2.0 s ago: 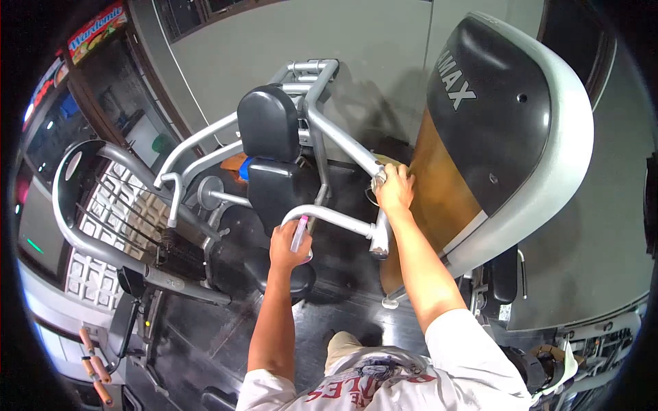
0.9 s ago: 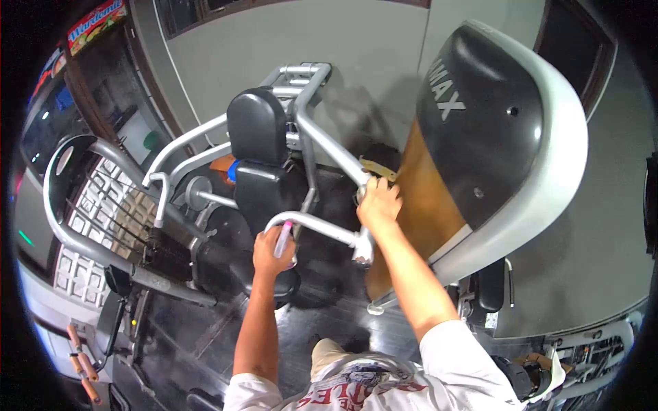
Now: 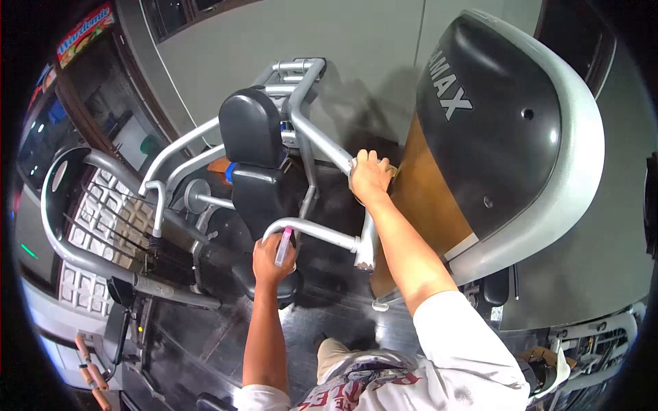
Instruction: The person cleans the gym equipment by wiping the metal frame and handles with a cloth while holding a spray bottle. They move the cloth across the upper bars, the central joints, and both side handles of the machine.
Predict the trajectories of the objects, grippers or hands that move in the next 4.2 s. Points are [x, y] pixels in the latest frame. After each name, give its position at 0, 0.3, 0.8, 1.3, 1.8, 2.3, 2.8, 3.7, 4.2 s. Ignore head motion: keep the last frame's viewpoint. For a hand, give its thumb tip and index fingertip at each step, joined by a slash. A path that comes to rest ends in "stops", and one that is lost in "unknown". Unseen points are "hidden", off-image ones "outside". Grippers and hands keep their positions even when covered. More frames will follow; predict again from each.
beige cleaning cloth: [356, 171] [362, 190] [366, 234] [350, 165] [351, 181] [357, 194] [330, 155] [357, 198] [316, 144]
right hand: [355, 166]/[362, 159] [361, 191]/[368, 181] [368, 224]/[377, 215] [350, 158]/[360, 154] [350, 176]/[363, 168] [359, 192]/[365, 181] [327, 142]/[335, 138] [357, 189]/[366, 179] [308, 133]/[318, 126]

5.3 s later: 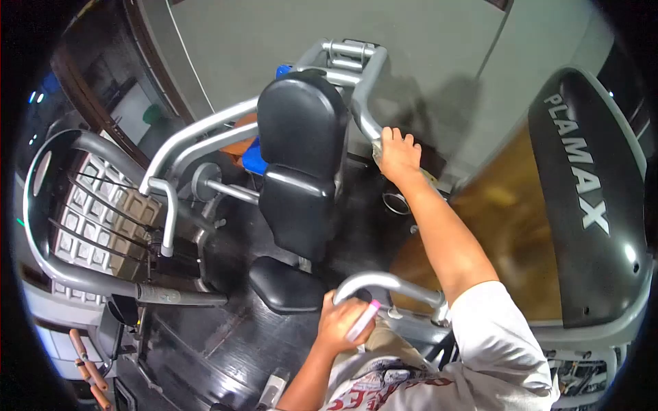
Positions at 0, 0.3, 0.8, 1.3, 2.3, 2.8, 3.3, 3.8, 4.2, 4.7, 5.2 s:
clear spray bottle with pink nozzle: [361, 324] [359, 323] [360, 324] [361, 327] [407, 261] [392, 241] [401, 237] [386, 268] [391, 263] [403, 241] [408, 238]
beige cleaning cloth: [379, 152] [369, 138] [425, 190] [462, 274] [424, 187] [393, 156] [446, 221] [459, 290] [454, 272] [424, 192] [383, 145]
left hand: [371, 316]/[373, 312] [369, 320]/[370, 312] [370, 320]/[371, 316] [373, 323]/[372, 318] [388, 257]/[387, 232] [415, 225]/[400, 218] [415, 234]/[406, 228] [413, 254]/[397, 240] [416, 252]/[401, 239] [419, 241]/[404, 232] [423, 237]/[411, 227]
right hand: [387, 156]/[388, 136] [369, 142]/[381, 124] [422, 195]/[439, 181] [465, 278]/[475, 275] [424, 179]/[432, 172] [392, 148]/[401, 140] [448, 225]/[460, 215] [461, 296]/[471, 294] [460, 269]/[473, 265] [425, 186]/[434, 175] [384, 123]/[383, 130]

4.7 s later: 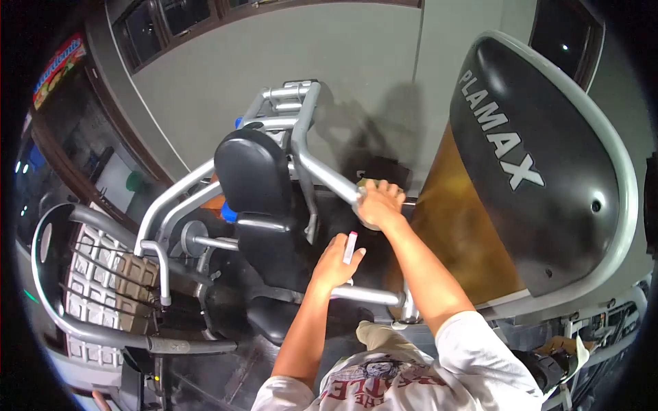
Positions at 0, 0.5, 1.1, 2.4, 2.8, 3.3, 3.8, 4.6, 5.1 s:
clear spray bottle with pink nozzle: [349, 254] [350, 250] [351, 257] [348, 277] [349, 275] [346, 253] [346, 248] [333, 250] [337, 248]
beige cleaning cloth: [363, 206] [324, 174] [382, 212] [427, 283] [421, 248] [403, 244] [323, 174] [303, 161] [334, 180]
left hand: [363, 250]/[348, 245] [364, 246]/[352, 240] [361, 256]/[355, 249] [364, 269]/[360, 260] [364, 270]/[360, 261] [355, 250]/[345, 244] [348, 245]/[341, 239] [337, 247]/[329, 239] [341, 250]/[331, 241]
right hand: [361, 200]/[370, 188] [319, 154]/[323, 160] [390, 203]/[395, 204] [428, 276]/[425, 275] [420, 244]/[423, 245] [404, 237]/[411, 232] [322, 167]/[326, 161] [298, 156]/[305, 149] [327, 173]/[333, 165]

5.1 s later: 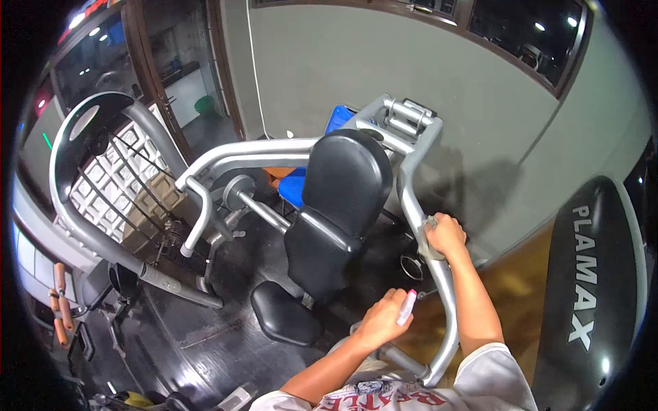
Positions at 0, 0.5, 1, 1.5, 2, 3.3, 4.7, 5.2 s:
clear spray bottle with pink nozzle: [405, 309] [402, 309] [400, 307] [408, 308] [397, 307] [369, 299] [374, 302] [375, 302]
beige cleaning cloth: [429, 237] [424, 231] [408, 200] [413, 210] [425, 234] [415, 224] [422, 241] [418, 219]
left hand: [408, 313]/[403, 300] [407, 313]/[402, 301] [404, 312]/[398, 300] [412, 313]/[409, 300] [405, 310]/[396, 302] [386, 293]/[371, 286] [390, 298]/[373, 289] [389, 299]/[374, 289]
right hand: [428, 228]/[434, 221] [425, 225]/[431, 218] [408, 193]/[415, 192] [412, 202]/[421, 201] [426, 228]/[433, 226] [413, 220]/[423, 212] [419, 240]/[431, 232] [411, 211]/[424, 206]

